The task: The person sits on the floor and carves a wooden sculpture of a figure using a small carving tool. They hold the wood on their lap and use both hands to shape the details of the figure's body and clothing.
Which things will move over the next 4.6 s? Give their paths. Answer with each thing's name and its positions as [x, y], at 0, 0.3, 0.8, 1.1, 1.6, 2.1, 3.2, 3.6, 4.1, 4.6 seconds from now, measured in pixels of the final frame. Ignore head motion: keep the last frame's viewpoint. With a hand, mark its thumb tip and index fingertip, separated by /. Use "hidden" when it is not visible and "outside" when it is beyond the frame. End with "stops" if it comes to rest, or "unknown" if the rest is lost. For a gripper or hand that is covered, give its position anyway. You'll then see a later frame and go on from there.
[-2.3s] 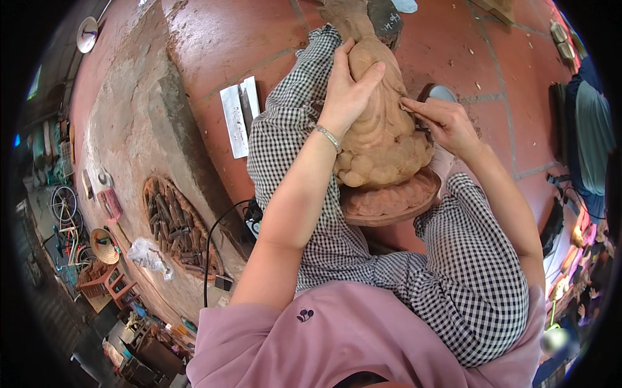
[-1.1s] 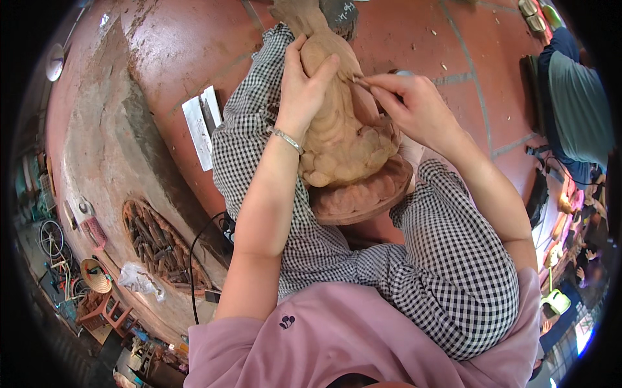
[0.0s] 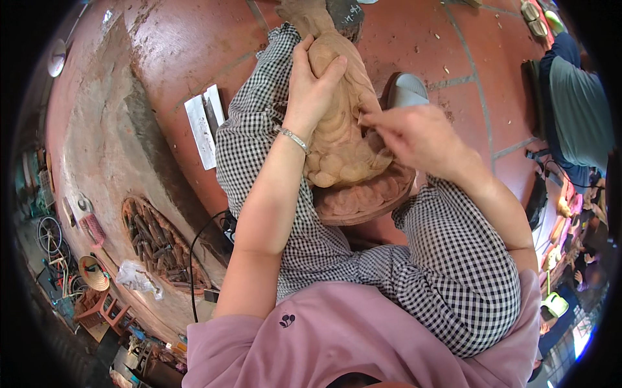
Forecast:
carved wooden figure statue: [344, 114] [346, 114] [342, 115] [343, 115] [348, 126] [344, 98] [344, 100] stops
small flat carving tool: [362, 120] [358, 118] [357, 128] [361, 127] [353, 97] [337, 116] [334, 123] [338, 121] [341, 126] [336, 102]
left hand: [342, 58]/[313, 38] [344, 58]/[314, 37] [345, 59]/[315, 37] [345, 59]/[315, 37] [354, 103]/[351, 95] [341, 124]/[328, 123] [341, 124]/[322, 131] [348, 123]/[328, 130] [347, 129]/[327, 134] [335, 97]/[319, 104]
right hand: [380, 126]/[368, 108] [380, 134]/[364, 118] [383, 141]/[365, 130] [388, 132]/[367, 126] [366, 119]/[362, 102] [370, 98]/[371, 89] [374, 100]/[372, 93] [376, 99]/[373, 92] [379, 101]/[374, 95] [388, 103]/[381, 105]

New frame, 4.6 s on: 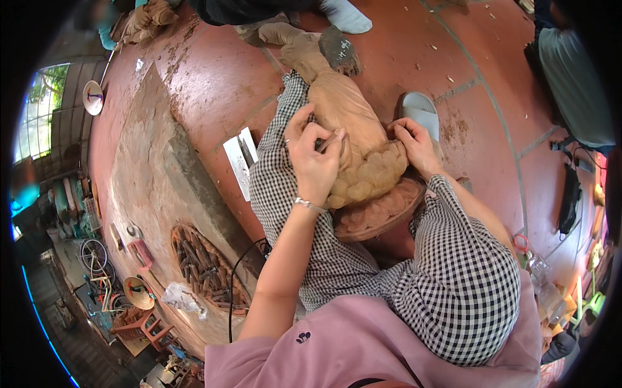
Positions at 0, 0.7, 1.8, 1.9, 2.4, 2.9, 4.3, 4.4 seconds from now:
small flat carving tool: [338, 135] [320, 92] [336, 129] [325, 107] [333, 116] [338, 139] [334, 137] [337, 114]
left hand: [338, 130]/[324, 139] [330, 97]/[314, 106] [338, 123]/[322, 134] [328, 106]/[315, 117] [335, 113]/[317, 124] [340, 135]/[322, 140] [335, 134]/[319, 140] [338, 120]/[322, 127]

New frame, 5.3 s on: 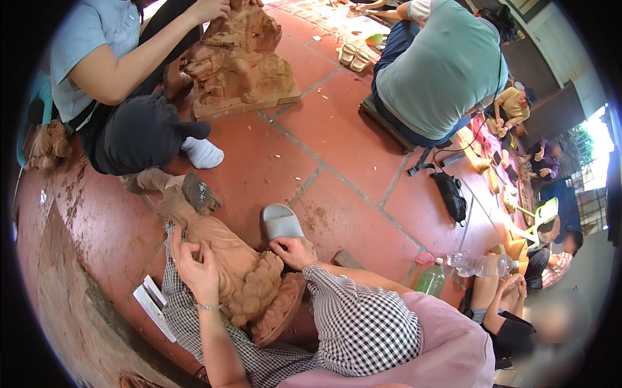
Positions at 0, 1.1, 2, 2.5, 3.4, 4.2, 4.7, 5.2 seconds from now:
carved wooden figure statue: [233, 260] [242, 255] [245, 253] [243, 255] [217, 275] [224, 268] stops
small flat carving tool: [202, 243] [187, 231] [201, 229] [195, 228] [192, 238] [212, 229] [226, 234] [216, 234]
left hand: [204, 248]/[199, 257] [194, 237]/[190, 240] [203, 233]/[196, 240] [196, 234]/[189, 236] [190, 239]/[186, 231] [202, 232]/[187, 220] stops
right hand: [271, 245]/[270, 246] [278, 241]/[278, 245] [279, 239]/[279, 243] [280, 238]/[279, 243] [222, 253]/[212, 254] [228, 240]/[217, 233] [233, 239]/[228, 236] [230, 243]/[223, 237]

